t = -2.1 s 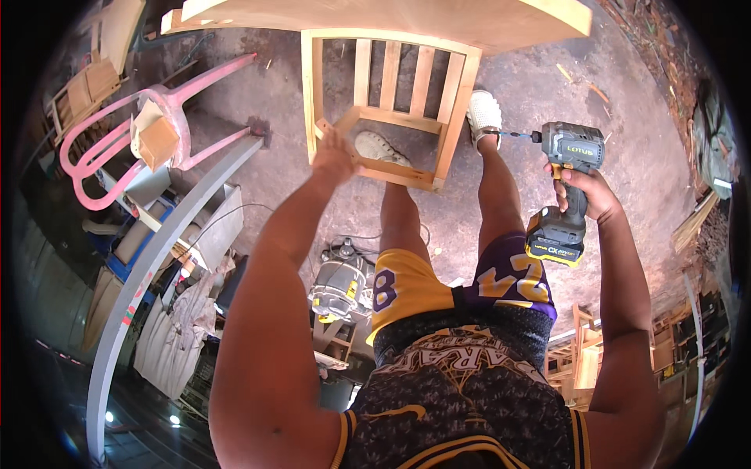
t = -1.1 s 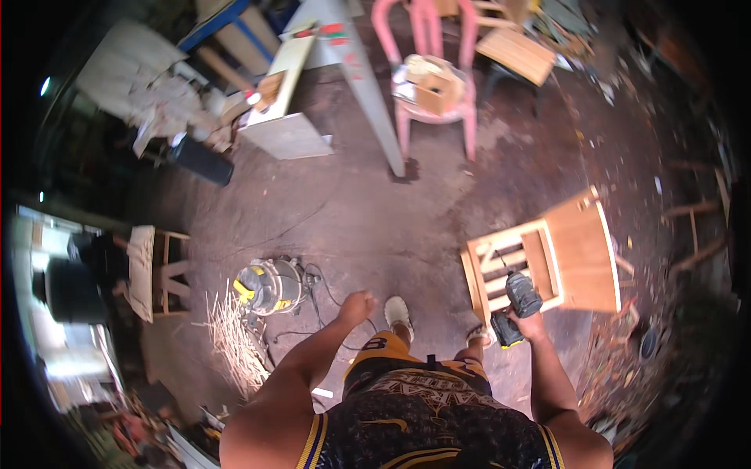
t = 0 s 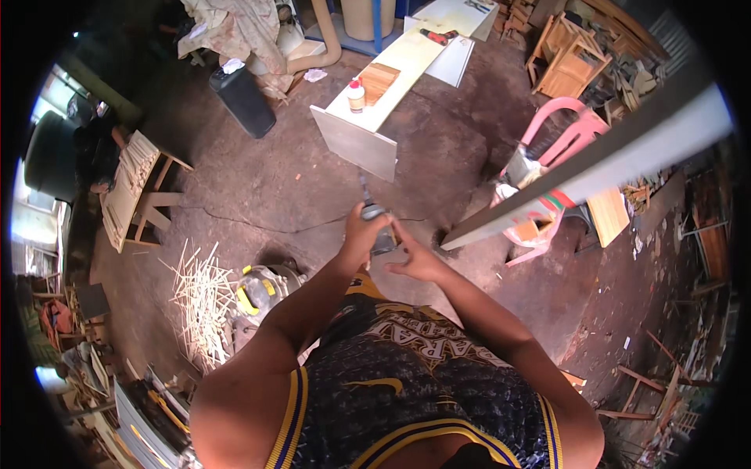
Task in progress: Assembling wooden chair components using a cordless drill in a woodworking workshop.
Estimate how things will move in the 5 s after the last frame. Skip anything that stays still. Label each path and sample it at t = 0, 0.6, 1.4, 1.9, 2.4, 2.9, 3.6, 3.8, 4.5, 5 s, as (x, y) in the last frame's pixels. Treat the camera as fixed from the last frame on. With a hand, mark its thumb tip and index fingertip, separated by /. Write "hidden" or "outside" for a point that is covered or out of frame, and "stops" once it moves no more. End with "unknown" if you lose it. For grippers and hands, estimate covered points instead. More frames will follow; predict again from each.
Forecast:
gray and black cordless impact driver: (379, 229) (379, 120) (427, 36) (423, 36) (425, 44) (427, 35) (450, 2) stops
red cordless drill: (437, 36) (437, 36) (437, 36) (437, 36) (437, 36) (437, 36) (437, 36) (437, 36) (429, 41) (416, 44)
short wooden slat: hidden hidden hidden hidden hidden (384, 77) (405, 51) (402, 53) stops
left hand: (389, 216)/(380, 209) (333, 120)/(338, 110) (399, 89)/(387, 80) (399, 93)/(378, 88) (395, 92)/(366, 80) (396, 89)/(367, 74) (425, 59)/(403, 47) (417, 58)/(403, 48) (411, 54)/(396, 53) (405, 56)/(405, 60)
right hand: (389, 269)/(398, 217) (370, 106)/(379, 108) (426, 31)/(426, 31) (424, 27)/(423, 31) (443, 51)/(442, 45) (422, 39)/(422, 37) (450, 9)/(453, 8) (454, 38)/(451, 28) (436, 42)/(428, 39) (422, 42)/(417, 41)

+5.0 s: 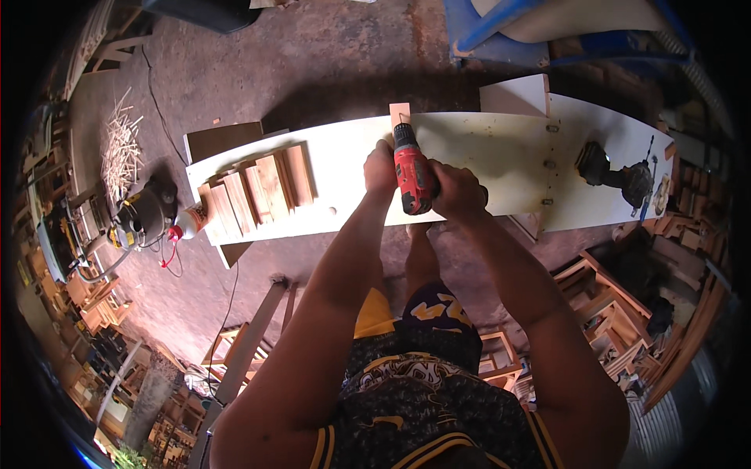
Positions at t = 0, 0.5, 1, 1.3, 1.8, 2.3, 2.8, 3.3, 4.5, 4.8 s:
red cordless drill: (414, 176) (414, 175) (409, 169) (413, 175) (413, 172) (412, 170) (413, 167) (412, 170) (408, 164) (410, 157)
left hand: (395, 151)/(389, 155) (396, 152)/(394, 153) (397, 160)/(393, 160) (397, 163)/(393, 163) (401, 161)/(393, 161) (399, 161)/(394, 162) (397, 163)/(392, 165) (400, 171)/(392, 166) (400, 166)/(393, 163) (400, 164)/(393, 163)
right hand: (430, 183)/(430, 169) (430, 185)/(435, 173) (426, 187)/(433, 175) (424, 190)/(432, 177) (424, 187)/(434, 173) (423, 187)/(431, 172) (423, 189)/(435, 174) (419, 193)/(433, 180) (423, 185)/(432, 174) (426, 176)/(433, 164)

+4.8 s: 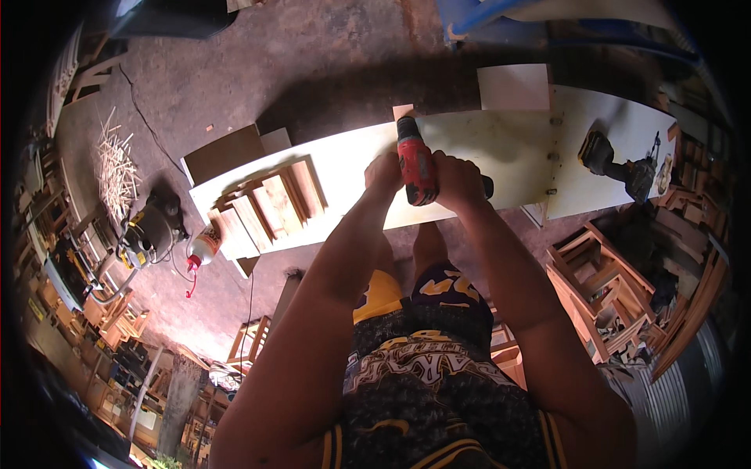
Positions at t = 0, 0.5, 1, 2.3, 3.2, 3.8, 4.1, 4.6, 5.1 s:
red cordless drill: (417, 166) (415, 174) (424, 190) (462, 252) (419, 183) (414, 180) stops
short wooden slat: (404, 115) (404, 118) (401, 126) (402, 141) (390, 135) (392, 125) stops
left hand: (406, 167)/(398, 164) (407, 165)/(396, 161) (403, 164)/(396, 162) (400, 153)/(391, 143) (393, 163)/(376, 157) (395, 152)/(384, 150) (394, 152)/(384, 150) (397, 154)/(385, 150) (396, 167)/(389, 164)
right hand: (433, 181)/(439, 168) (428, 187)/(436, 176) (433, 207)/(438, 187) (453, 263)/(462, 249) (425, 197)/(434, 183) (423, 192)/(430, 179) (423, 193)/(430, 179) (422, 193)/(430, 180) (414, 198)/(429, 183)

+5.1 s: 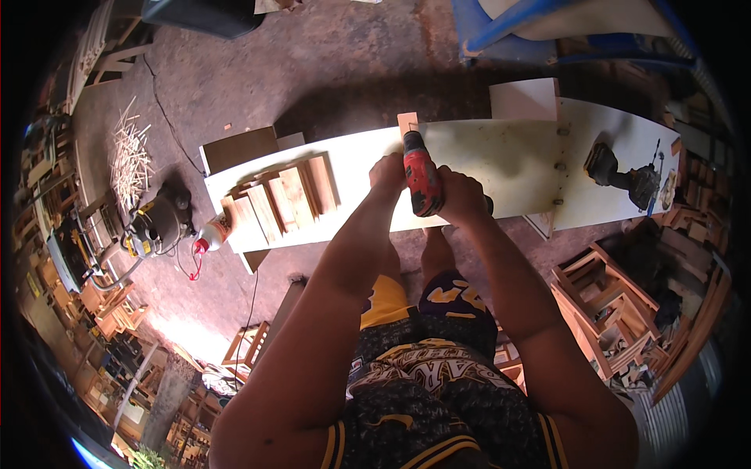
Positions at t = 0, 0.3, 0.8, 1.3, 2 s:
red cordless drill: (422, 178) (423, 177) (421, 176) (418, 167) (423, 198)
right hand: (426, 197)/(441, 183) (426, 196)/(441, 184) (427, 194)/(440, 183) (426, 185)/(437, 170) (432, 214)/(438, 200)

